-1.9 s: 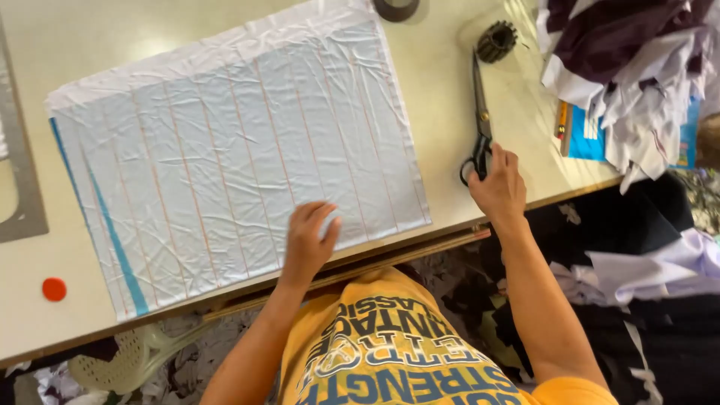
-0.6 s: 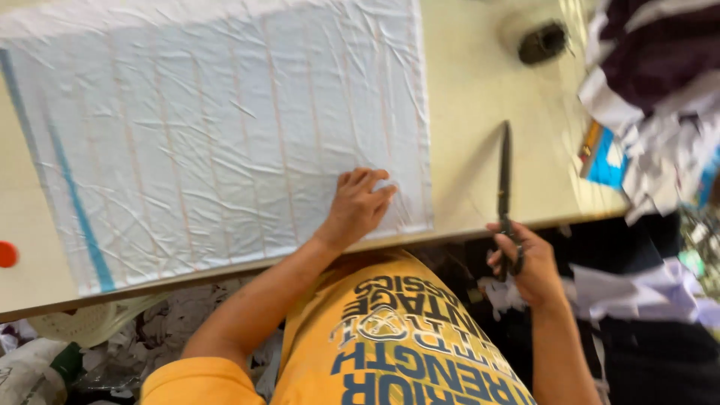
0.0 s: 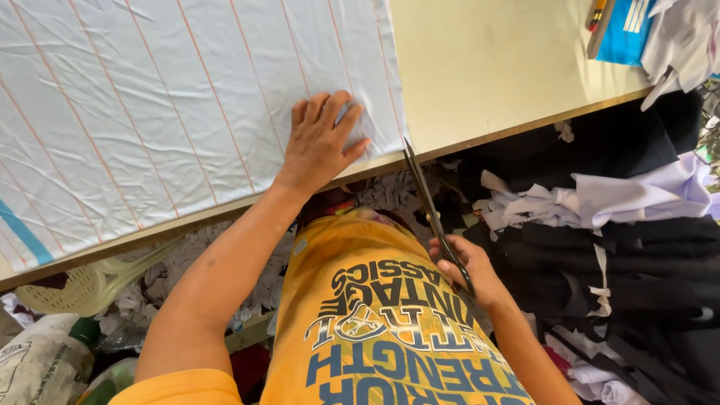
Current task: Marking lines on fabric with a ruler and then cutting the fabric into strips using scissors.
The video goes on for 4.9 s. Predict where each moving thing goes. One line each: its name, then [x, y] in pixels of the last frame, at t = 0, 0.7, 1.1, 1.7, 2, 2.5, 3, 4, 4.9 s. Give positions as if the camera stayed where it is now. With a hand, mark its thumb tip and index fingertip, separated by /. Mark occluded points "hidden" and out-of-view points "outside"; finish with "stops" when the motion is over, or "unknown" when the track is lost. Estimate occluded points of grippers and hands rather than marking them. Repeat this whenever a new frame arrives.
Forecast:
black tailor's scissors: [433, 219] [425, 206] [417, 182] [414, 159] [406, 137] [402, 109] [398, 82] [384, 15] outside
left hand: [365, 140]/[358, 111] [368, 137]/[358, 111] [368, 137]/[359, 107] [367, 137]/[359, 108] [368, 136]/[357, 106] [367, 133]/[357, 105] [361, 130]/[355, 100] outside outside
right hand: [437, 263]/[433, 242] [418, 243]/[421, 236] [407, 220]/[414, 212] [404, 201]/[410, 194] [395, 178]/[404, 172] [389, 151]/[397, 151] [382, 124]/[395, 124] [369, 64]/[380, 75] outside/[370, 11]

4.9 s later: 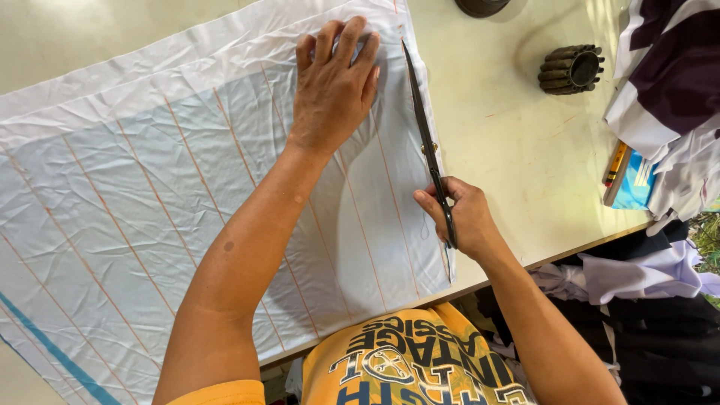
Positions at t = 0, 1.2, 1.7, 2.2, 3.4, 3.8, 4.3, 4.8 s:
black tailor's scissors: [429, 149] [415, 74] [411, 54] [506, 290] [438, 338] [430, 328] [427, 313] [420, 290]
thin white fabric offcut: hidden [433, 205] [433, 205] [470, 220] hidden hidden hidden hidden
left hand: [373, 65]/[373, 39] [371, 65]/[372, 36] [374, 67]/[375, 39] [435, 162]/[431, 145] [391, 300]/[392, 296] stops
right hand: [417, 193]/[430, 203] [403, 121]/[417, 136] [397, 97]/[428, 119] [494, 332]/[501, 323] [437, 382]/[437, 358] [425, 373]/[429, 346] [420, 357]/[424, 337] [416, 335]/[418, 322]

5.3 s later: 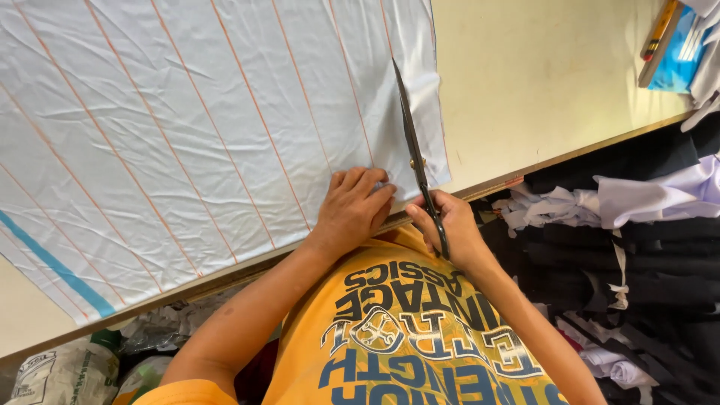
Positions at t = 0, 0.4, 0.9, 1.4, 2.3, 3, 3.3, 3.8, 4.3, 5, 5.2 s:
black tailor's scissors: [417, 164] [411, 132] [402, 94] [395, 49] outside outside outside [455, 248] [415, 265] [400, 251] [393, 235]
left hand: [393, 197]/[391, 191] [391, 201]/[391, 190] [388, 203]/[389, 188] [386, 202]/[388, 189] [385, 203]/[386, 192] [383, 208]/[390, 194] [381, 207]/[391, 191] [341, 206]/[349, 202] [345, 206]/[346, 205] stops
right hand: [409, 209]/[412, 208] [400, 179]/[405, 178] [392, 144]/[399, 149] [385, 100]/[393, 112] outside/[381, 38] outside outside [454, 299]/[452, 288] [411, 311]/[414, 291] [393, 291]/[397, 285] [386, 283]/[391, 264]

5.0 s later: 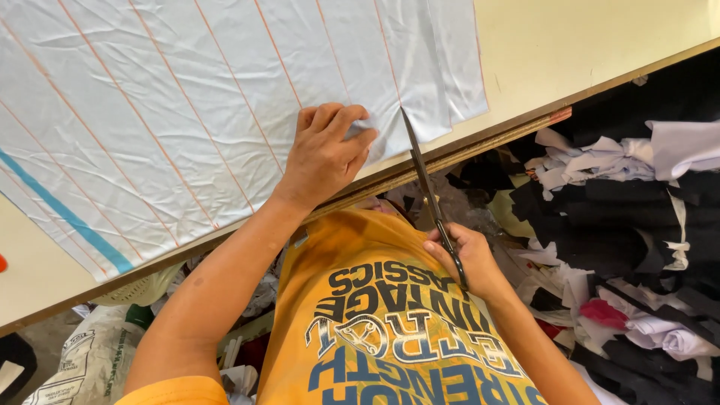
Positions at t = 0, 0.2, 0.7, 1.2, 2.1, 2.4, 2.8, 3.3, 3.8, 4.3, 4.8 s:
black tailor's scissors: [431, 200] [423, 180] [414, 143] [405, 105] [393, 50] [390, 33] outside outside outside outside outside
left hand: [370, 137]/[368, 140] [369, 135]/[366, 141] [367, 135]/[364, 140] [366, 136]/[368, 137] [361, 135]/[363, 133] [359, 134]/[362, 133] [359, 139]/[363, 134] [359, 140]/[361, 139] [351, 124]/[360, 124] outside outside
right hand: [425, 244]/[429, 238] [417, 233]/[422, 214] [404, 196]/[410, 184] [398, 160]/[403, 157] [382, 109]/[390, 107] [378, 95]/[386, 99] [366, 53]/[376, 68] [350, 2]/[365, 31] outside outside outside

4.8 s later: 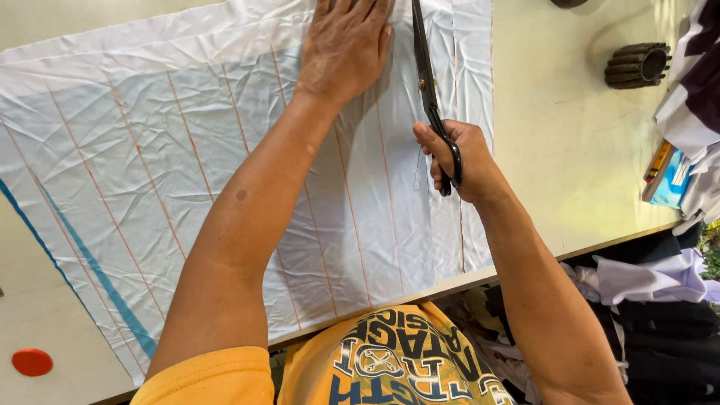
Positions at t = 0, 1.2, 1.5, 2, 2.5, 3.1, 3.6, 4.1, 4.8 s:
black tailor's scissors: [428, 87] [485, 346] [492, 392] [443, 375] [424, 349] [421, 361] [411, 334] [411, 330] [408, 300]
pale blue fabric strip: [476, 99] [445, 74] [489, 188] stops
pale blue fabric strip: [444, 107] [405, 90] [449, 193] stops
left hand: [388, 25]/outside [475, 178]/[496, 132] [476, 271]/[485, 236] [443, 344]/[440, 343] [426, 319]/[419, 324] [361, 310]/[367, 307] [372, 310]/[375, 306] stops
right hand: [414, 125]/[426, 147] [461, 375]/[462, 367] outside/[471, 397] outside/[437, 393] outside/[427, 372] outside/[420, 388] [402, 380]/[404, 353] [402, 373]/[406, 361] [398, 345]/[401, 327]

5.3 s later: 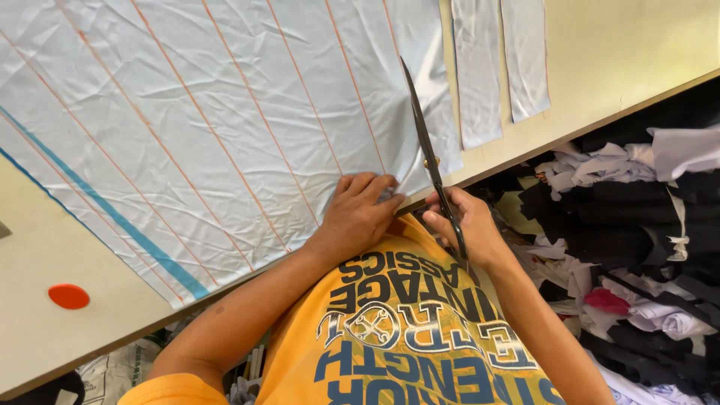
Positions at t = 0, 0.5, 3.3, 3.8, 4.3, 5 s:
black tailor's scissors: [431, 163] [422, 130] outside outside [472, 195] [489, 268]
pale blue fabric strip: hidden hidden [407, 77] [407, 77] [456, 19] [591, 145]
right hand: [424, 216]/[428, 203] [418, 183]/[420, 175] outside outside [456, 232]/[465, 236] [478, 303]/[470, 283]

